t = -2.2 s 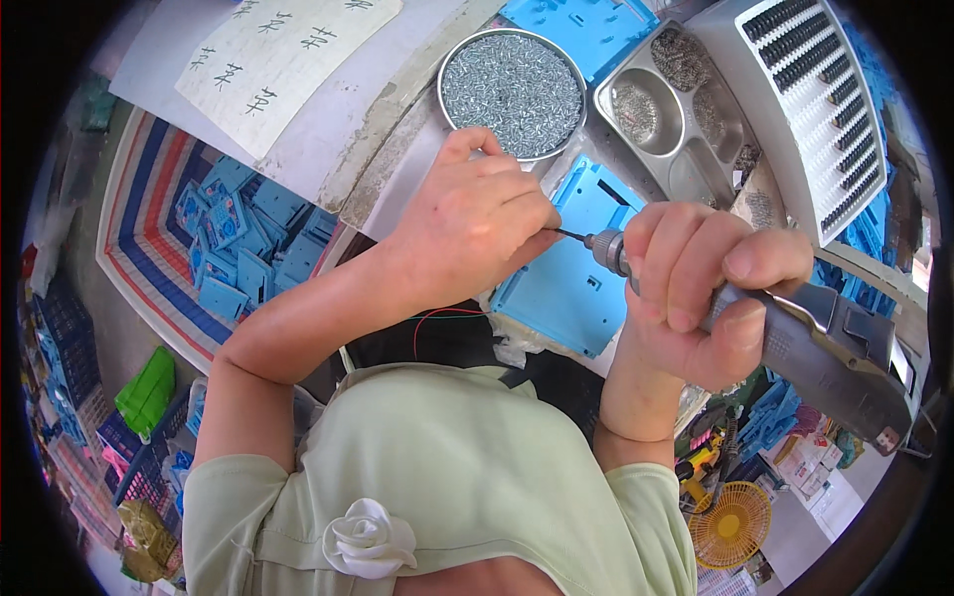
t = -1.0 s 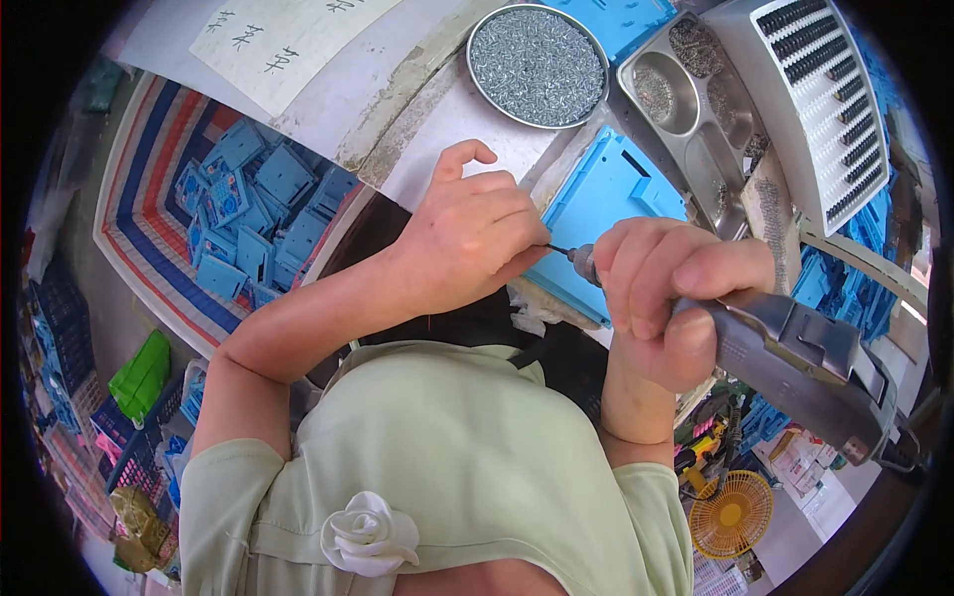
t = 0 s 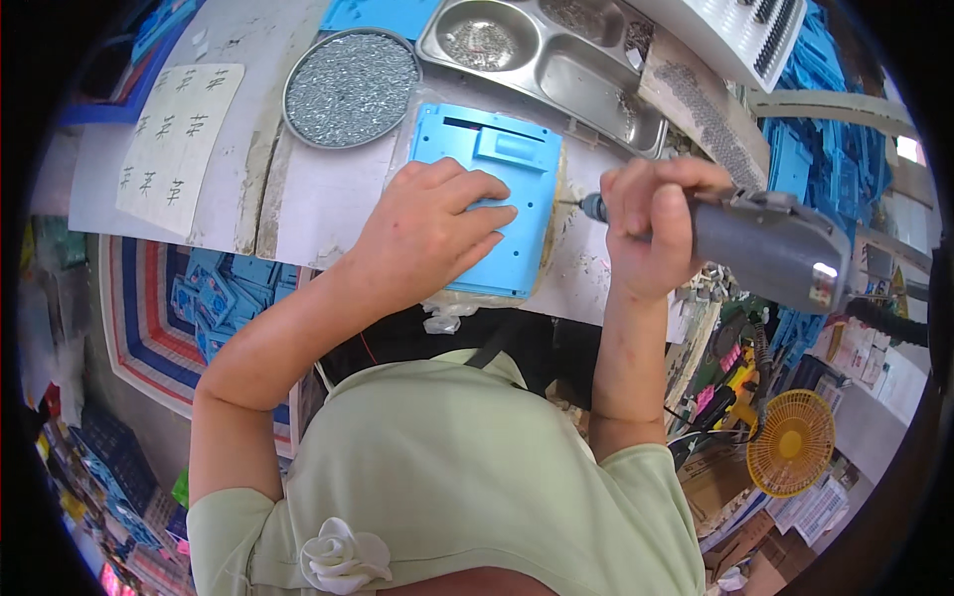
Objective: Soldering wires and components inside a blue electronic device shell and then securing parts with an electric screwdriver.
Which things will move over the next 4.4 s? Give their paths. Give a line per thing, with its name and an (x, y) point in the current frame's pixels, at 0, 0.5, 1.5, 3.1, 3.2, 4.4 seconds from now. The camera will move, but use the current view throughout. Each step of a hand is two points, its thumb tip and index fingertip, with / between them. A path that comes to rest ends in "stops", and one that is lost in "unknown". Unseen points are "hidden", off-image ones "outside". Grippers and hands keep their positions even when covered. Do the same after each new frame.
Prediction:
grey electric screwdriver: (730, 241) (707, 286) (781, 196) outside stops
left hand: (486, 242)/(504, 218) (488, 210)/(501, 176) (128, 120)/(117, 115) (425, 249)/(415, 181) (425, 248)/(415, 180) (367, 308)/(359, 308)
right hand: (676, 197)/(673, 165) (639, 261)/(642, 241) (737, 165)/(736, 145) (538, 204)/(546, 181) (536, 201)/(543, 179) (425, 297)/(421, 258)

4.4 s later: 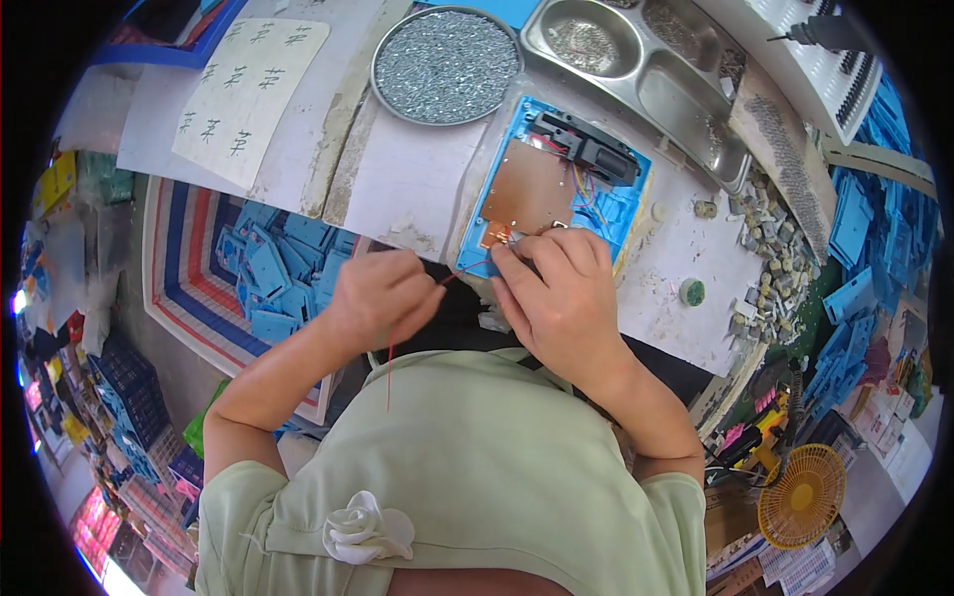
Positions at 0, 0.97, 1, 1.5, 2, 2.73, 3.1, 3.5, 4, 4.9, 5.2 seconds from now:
open blue device shell with circuit board and wires: (558, 194) (551, 209) (552, 212) (564, 204) (559, 202) (560, 201) (549, 202) (574, 204) stops
white plastic latch piece: hidden hidden hidden hidden hidden hidden hidden hidden hidden (596, 312) (632, 359)
left hand: (432, 290)/(424, 289) (465, 289)/(474, 272) (465, 290)/(473, 273) (477, 283)/(479, 265) (468, 281)/(476, 262) (468, 278)/(474, 261) (455, 290)/(471, 267) (659, 91)/(656, 81) (672, 98)/(669, 90) (569, 300)/(575, 295) (573, 378)/(589, 358)
right hand: (496, 289)/(500, 250) (806, 13)/(809, 7) unknown

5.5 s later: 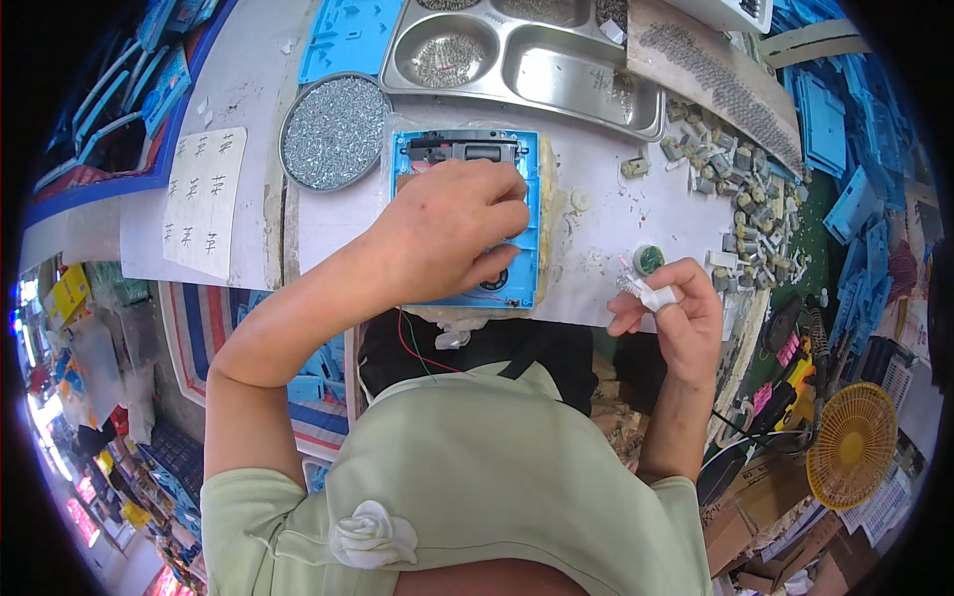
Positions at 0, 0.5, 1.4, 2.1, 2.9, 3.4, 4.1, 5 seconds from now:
white plastic latch piece: (651, 292) (624, 305) (621, 295) (608, 275) (515, 239) stops
left hand: (495, 247)/(510, 227) (505, 271)/(512, 246) (481, 252)/(487, 231) (482, 249)/(482, 236) (470, 221)/(470, 207) (469, 223)/(471, 210) (446, 262)/(443, 205) (649, 283)/(622, 270)
right hand: (661, 305)/(647, 281) (634, 319)/(624, 289) (628, 308)/(621, 281) (612, 295)/(613, 264) (546, 261)/(543, 237) (534, 255)/(534, 235) (689, 172)/(696, 153) (683, 294)/(671, 272)

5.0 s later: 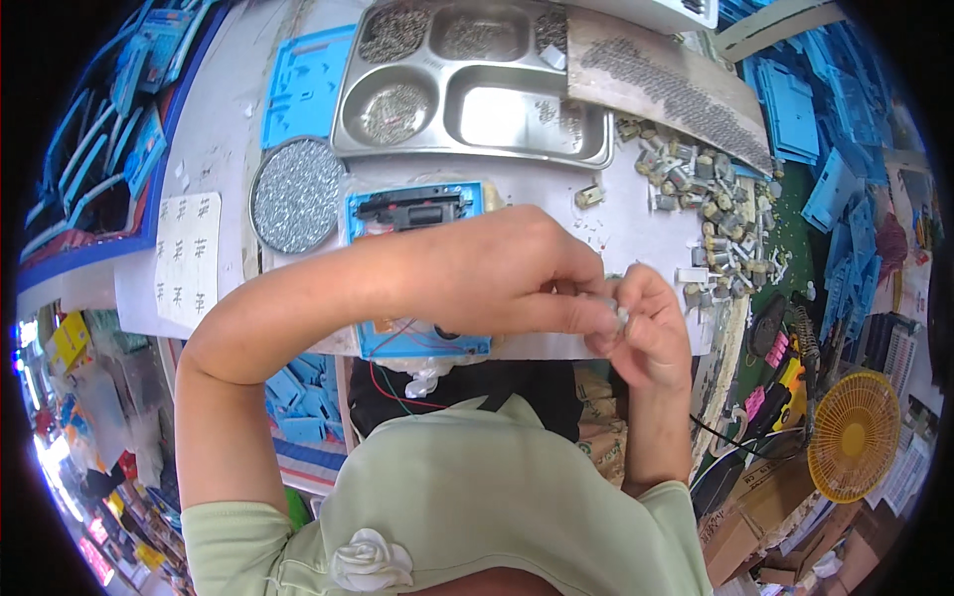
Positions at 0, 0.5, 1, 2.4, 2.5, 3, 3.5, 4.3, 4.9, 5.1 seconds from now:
small grey metal switch: (620, 313) (666, 288) (662, 292) (652, 155) (636, 150) (609, 142) (633, 107) (637, 237) (652, 282) (634, 282)
left hand: (595, 323)/(571, 310) (568, 61)/(560, 51) (580, 67)/(572, 53) (633, 160)/(625, 151) (623, 165)/(615, 154) (598, 130)/(566, 151) (588, 140)/(562, 164) (442, 341)/(449, 321) (440, 366)/(444, 352) (448, 367)/(455, 355)
right hand: (636, 326)/(624, 303) (676, 320)/(678, 273) (673, 325)/(675, 276) (664, 154)/(615, 159) (652, 155)/(610, 164) (608, 159)/(605, 147) (621, 97)/(622, 84) (634, 246)/(644, 236) (656, 308)/(653, 264) (636, 302)/(633, 266)

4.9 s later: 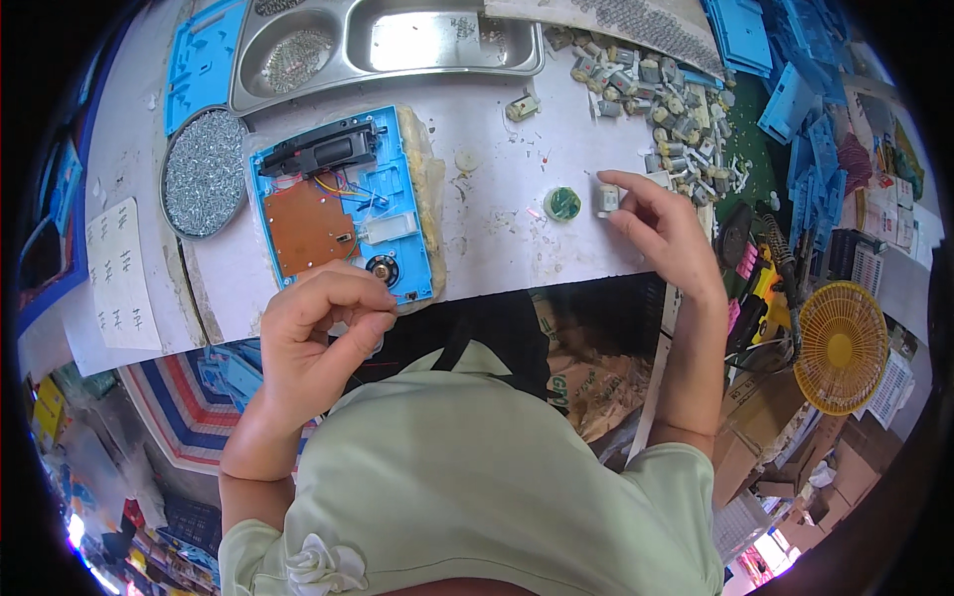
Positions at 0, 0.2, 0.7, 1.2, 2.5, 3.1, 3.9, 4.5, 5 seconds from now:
small grey metal switch: (607, 197) (587, 198) (553, 237) (450, 273) (522, 220) (401, 179) (402, 180) (378, 186) (389, 182)
left hand: (380, 320)/(382, 303) (390, 319)/(394, 303) (427, 311)/(429, 271) (428, 310)/(422, 266) (341, 216)/(350, 178) (325, 245)/(329, 219) (329, 223)/(324, 188) (335, 207)/(334, 182) (371, 199)/(374, 181)
right hand: (615, 223)/(605, 177) (591, 219)/(583, 181) (546, 267)/(541, 196) (455, 299)/(435, 240) (516, 241)/(522, 206) (417, 190)/(409, 159) (419, 193)/(408, 163) (389, 217)/(367, 196) (535, 224)/(528, 200)

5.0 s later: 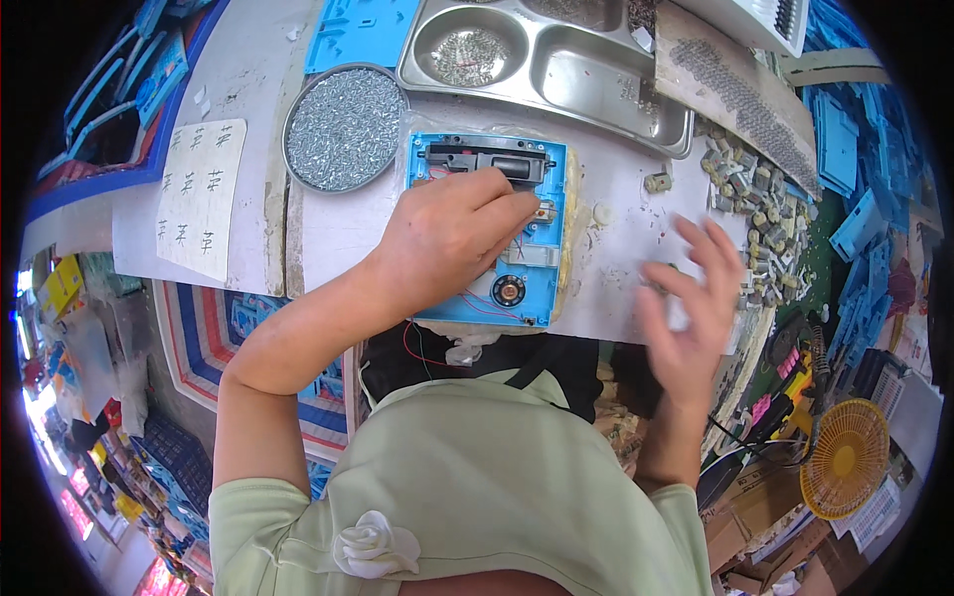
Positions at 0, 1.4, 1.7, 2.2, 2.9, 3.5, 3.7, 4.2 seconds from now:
black soldering iron: hidden (639, 327) (627, 319) (621, 313) (642, 308) stops
left hand: (515, 219)/(528, 205) (517, 229)/(530, 217) (516, 229)/(532, 217) (516, 231)/(532, 216) (515, 227)/(531, 216) (515, 227)/(530, 214) (515, 228)/(529, 215) (447, 193)/(457, 178)
right hand: (646, 289)/(650, 268) (625, 329)/(657, 310) (604, 320)/(636, 302) (598, 315)/(630, 297) (621, 311)/(652, 291) (618, 310)/(652, 290) (619, 310)/(652, 289) (616, 303)/(648, 283)

